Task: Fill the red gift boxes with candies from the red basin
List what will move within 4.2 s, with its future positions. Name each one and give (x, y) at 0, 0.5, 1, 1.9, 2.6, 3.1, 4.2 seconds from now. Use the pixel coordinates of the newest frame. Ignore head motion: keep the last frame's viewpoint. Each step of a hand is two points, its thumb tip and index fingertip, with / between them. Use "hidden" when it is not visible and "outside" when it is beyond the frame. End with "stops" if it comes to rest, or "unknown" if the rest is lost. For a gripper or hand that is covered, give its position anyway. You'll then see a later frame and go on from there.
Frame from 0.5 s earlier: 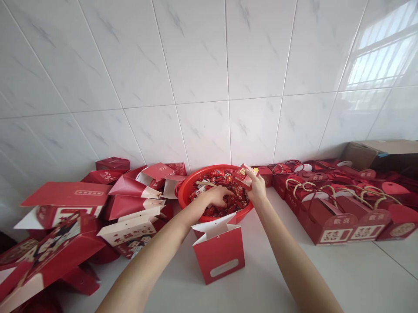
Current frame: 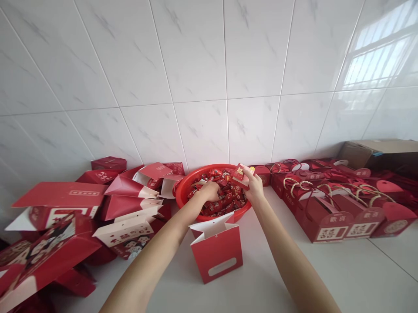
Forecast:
flat red snack packets with yellow candy: (243, 176) (241, 177) (240, 176) (242, 175) (242, 175) (241, 174) (250, 165)
left hand: (214, 199)/(216, 201) (212, 185)/(220, 185) (230, 175)/(234, 172) (217, 191)/(228, 187) unknown
right hand: (241, 167)/(244, 168) (239, 168)/(242, 167) (231, 174)/(235, 173) (234, 176)/(241, 172) (235, 175)/(242, 172) (236, 173)/(242, 172) (243, 160)/(248, 160)

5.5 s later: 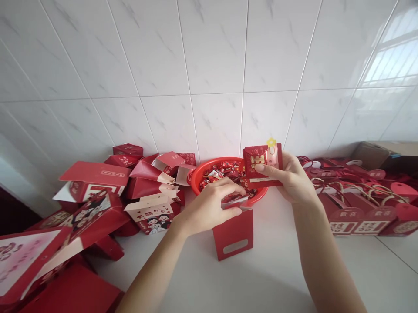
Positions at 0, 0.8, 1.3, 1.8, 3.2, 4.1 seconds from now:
flat red snack packets with yellow candy: (263, 164) (252, 181) (237, 195) (233, 199) (242, 186) (229, 205)
left hand: (241, 208)/(246, 199) (229, 218)/(231, 201) (227, 221)/(228, 204) (228, 219)/(229, 205) (234, 204)/(236, 205) (224, 222)/(237, 196)
right hand: (255, 165)/(256, 158) (248, 189)/(244, 181) (236, 205)/(236, 197) (234, 212)/(235, 201) (242, 186)/(242, 191) (231, 205)/(223, 209)

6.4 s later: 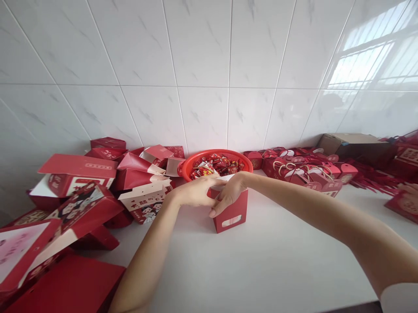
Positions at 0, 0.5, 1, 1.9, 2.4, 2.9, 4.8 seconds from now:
red gift box with oval window: (231, 210) (229, 205) (232, 202) (233, 205) (234, 205) (251, 194) hidden
red gift box with oval window: (73, 283) (73, 283) (73, 283) (73, 283) (73, 283) (73, 283) outside
left hand: (216, 204)/(230, 189) (218, 197)/(231, 177) (220, 188)/(228, 180) (230, 190)/(220, 193) (229, 189)/(230, 188) (224, 176)/(225, 187) unknown

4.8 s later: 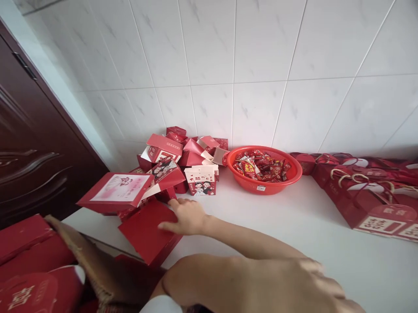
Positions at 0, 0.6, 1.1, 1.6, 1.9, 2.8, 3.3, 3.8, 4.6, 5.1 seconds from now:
red gift box with oval window: (150, 230) (180, 215) (268, 194) (244, 190) (254, 196) (263, 200) stops
right hand: (155, 234)/(167, 208) (186, 241)/(173, 190) (286, 183)/(256, 178) (275, 173)/(263, 176) (263, 171)/(266, 180) (263, 181)/(267, 191) (279, 162)/(280, 171) (270, 172)/(267, 168) (268, 173)/(269, 162) (263, 178)/(263, 175)

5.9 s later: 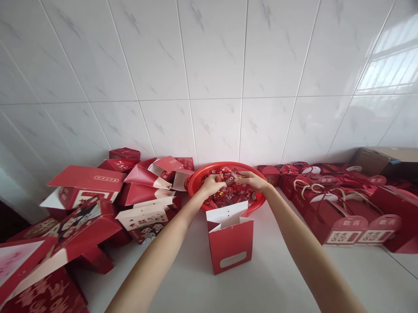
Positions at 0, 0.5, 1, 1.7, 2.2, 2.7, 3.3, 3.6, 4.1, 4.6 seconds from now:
gold wrapped candy: hidden hidden hidden hidden hidden hidden hidden (237, 197) (241, 180) (243, 173)
left hand: (225, 186)/(223, 185) (227, 184)/(225, 185) (229, 185)/(226, 182) (225, 197)/(227, 183) (228, 188)/(231, 175) (231, 184)/(232, 176) (220, 181)/(222, 173) (223, 185)/(226, 178) (221, 178)/(221, 170) (224, 190)/(229, 179)
right hand: (233, 181)/(231, 176) (234, 174)/(236, 181) (233, 181)/(232, 185) (233, 185)/(232, 186) (233, 186)/(233, 186) (234, 182)/(235, 184) (231, 186)/(238, 189) (238, 206)/(233, 199) (231, 186)/(234, 181) (233, 176)/(237, 176)

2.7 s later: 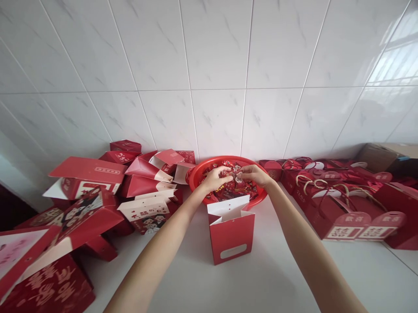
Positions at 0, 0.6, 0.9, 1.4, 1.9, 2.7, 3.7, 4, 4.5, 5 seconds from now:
gold wrapped candy: hidden hidden (238, 191) (242, 174) (245, 167) hidden hidden hidden hidden hidden
red wrapped candy: hidden hidden hidden hidden hidden hidden hidden (233, 187) (238, 171) (239, 169)
left hand: (232, 178)/(233, 170) (221, 174)/(223, 167) (224, 178)/(227, 171) (222, 172)/(222, 164) (225, 184)/(230, 173) (220, 176)/(221, 171) (222, 178)/(224, 174) (219, 174)/(222, 169) (220, 174)/(224, 166) (226, 178)/(232, 172)
right hand: (236, 176)/(236, 178) (232, 180)/(239, 183) (239, 199)/(234, 193) (232, 180)/(236, 175) (234, 170)/(239, 170) (233, 194)/(237, 197) (237, 199)/(237, 198) (236, 191)/(236, 187) (238, 175)/(242, 170) (239, 173)/(243, 169)

